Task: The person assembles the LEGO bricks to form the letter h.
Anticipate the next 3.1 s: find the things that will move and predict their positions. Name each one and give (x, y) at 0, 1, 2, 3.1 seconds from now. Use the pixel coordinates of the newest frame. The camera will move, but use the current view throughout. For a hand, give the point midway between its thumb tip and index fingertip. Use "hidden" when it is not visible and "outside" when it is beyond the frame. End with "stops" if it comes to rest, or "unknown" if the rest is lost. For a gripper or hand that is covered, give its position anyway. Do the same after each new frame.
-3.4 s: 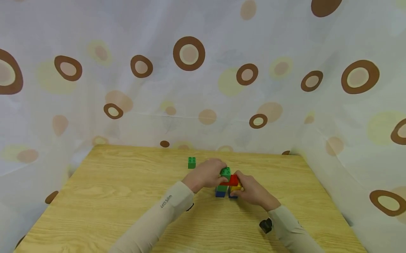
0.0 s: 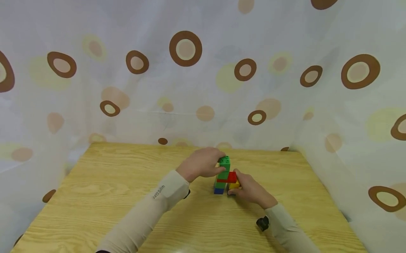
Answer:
green square LEGO brick: (225, 162) (225, 163) (225, 163) (219, 149)
multicolored LEGO assembly: (225, 181) (225, 181) (226, 180) (218, 173)
right hand: (232, 184) (238, 174) (238, 179) (231, 174)

